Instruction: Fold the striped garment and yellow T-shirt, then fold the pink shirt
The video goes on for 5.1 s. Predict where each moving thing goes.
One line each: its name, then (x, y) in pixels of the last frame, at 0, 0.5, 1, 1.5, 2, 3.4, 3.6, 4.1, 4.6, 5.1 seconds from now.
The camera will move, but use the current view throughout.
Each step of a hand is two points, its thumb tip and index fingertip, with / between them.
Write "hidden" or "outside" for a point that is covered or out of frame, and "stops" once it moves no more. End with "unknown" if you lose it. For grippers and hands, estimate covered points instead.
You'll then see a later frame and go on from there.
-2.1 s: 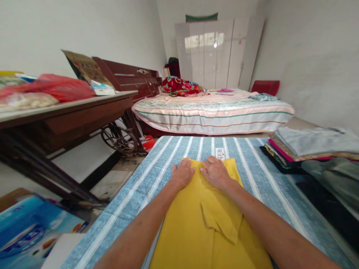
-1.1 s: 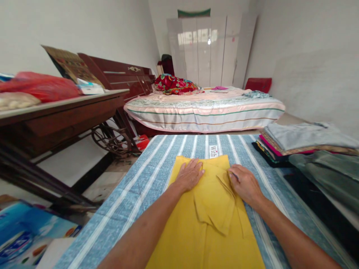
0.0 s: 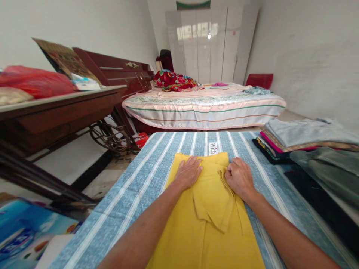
yellow T-shirt: (206, 223) (203, 222) (203, 223) (204, 231) (203, 251) outside outside outside outside outside
left hand: (201, 168)/(201, 161) (202, 168)/(202, 161) (206, 168)/(204, 161) (214, 180)/(210, 168) (222, 209)/(215, 188) unknown
right hand: (229, 171)/(228, 174) (223, 172)/(222, 174) (222, 172)/(224, 172) (222, 173)/(225, 172) (228, 175)/(228, 173) unknown

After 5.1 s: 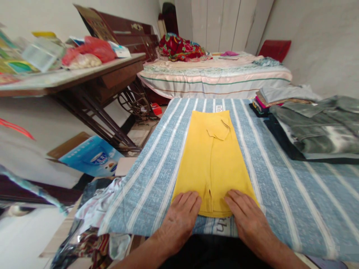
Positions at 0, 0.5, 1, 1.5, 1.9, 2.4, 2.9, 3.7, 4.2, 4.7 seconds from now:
yellow T-shirt: (213, 158) (212, 158) (213, 153) (212, 158) (210, 158) (211, 154) (210, 130) (207, 134) (207, 138) (206, 139)
left hand: (188, 213)/(202, 200) (183, 200)/(193, 194) (183, 188)/(190, 185) (176, 202)/(191, 192) (174, 195)/(192, 186) (168, 187)/(182, 183) (186, 124)/(187, 126) (190, 114)/(190, 114) stops
right hand: (241, 211)/(225, 199) (248, 208)/(231, 196) (235, 202)/(232, 189) (245, 207)/(232, 197) (244, 198)/(229, 191) (253, 194)/(238, 193) (229, 121)/(235, 128) (217, 116)/(218, 117) (219, 116)/(219, 116) (219, 118)/(219, 116)

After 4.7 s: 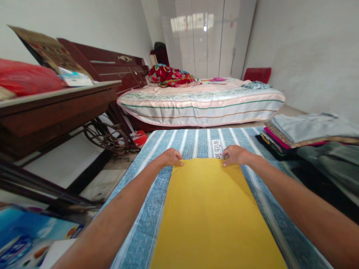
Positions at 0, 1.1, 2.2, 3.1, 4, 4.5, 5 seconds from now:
yellow T-shirt: (210, 211) (212, 210) outside outside outside outside (225, 254)
left hand: (182, 165)/(182, 163) outside/(198, 244) unknown
right hand: (225, 165)/(225, 161) (254, 258)/(237, 237) outside outside outside unknown

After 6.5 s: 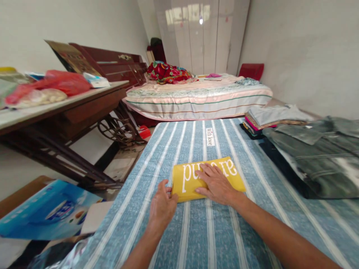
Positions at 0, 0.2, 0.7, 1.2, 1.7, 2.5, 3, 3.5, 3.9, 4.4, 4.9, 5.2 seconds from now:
yellow T-shirt: (206, 179) (206, 178) (206, 178) (207, 180) (207, 180) (221, 233) (222, 235) (221, 237) (222, 246) (223, 253) (222, 245) (217, 241)
left hand: (175, 194)/(168, 180) (176, 191)/(175, 177) (197, 179)/(189, 169) (182, 170)/(181, 168) (183, 171)/(181, 168) (174, 247)/(185, 239) (168, 260)/(173, 242) outside outside (253, 265)/(271, 268) (248, 259)/(263, 254) (251, 254)/(257, 250)
right hand: (197, 192)/(196, 173) (208, 179)/(208, 167) (215, 175)/(216, 164) (226, 166)/(224, 158) (225, 166)/(227, 160) outside outside (249, 214)/(242, 213) (185, 210)/(167, 211) (177, 228)/(175, 228) (178, 226)/(177, 226) (179, 223)/(177, 221)

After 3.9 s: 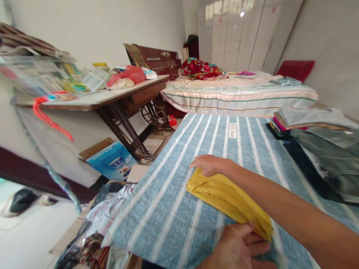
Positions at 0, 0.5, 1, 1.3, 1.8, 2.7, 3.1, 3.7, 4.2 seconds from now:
yellow T-shirt: (229, 199) (229, 204) (228, 201) (225, 197) (230, 198) (236, 204) (232, 201) stops
left hand: (251, 221)/(262, 229) (251, 214)/(265, 223) (247, 213)/(261, 216) (251, 210)/(257, 213) (240, 224)/(243, 218) (199, 186)/(196, 187) (199, 182)/(195, 186) (204, 180)/(199, 175) (206, 177)/(200, 174)
right hand: (204, 172)/(190, 170) (196, 182)/(195, 183) (197, 181)/(196, 182) (198, 179)/(197, 179) (218, 154)/(218, 152) (263, 187)/(264, 186) (264, 183)/(264, 182) (268, 182)/(268, 185) (265, 181)/(265, 181)

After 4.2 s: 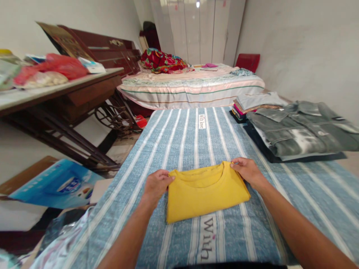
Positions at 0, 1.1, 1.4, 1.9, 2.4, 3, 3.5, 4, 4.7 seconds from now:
left hand: (176, 177)/(171, 175) (171, 187)/(170, 184) (170, 193)/(169, 191) (172, 199)/(168, 194) (171, 200)/(170, 195) (171, 200)/(170, 196) (171, 200)/(170, 195) (170, 199)/(170, 195) (233, 193)/(229, 179)
right hand: (230, 165)/(230, 165) (243, 196)/(249, 200) (241, 198)/(249, 199) (239, 196)/(247, 198) (239, 195)/(246, 194) (240, 194)/(244, 197) (241, 195)/(247, 203) (241, 193)/(245, 201) (235, 185)/(244, 194)

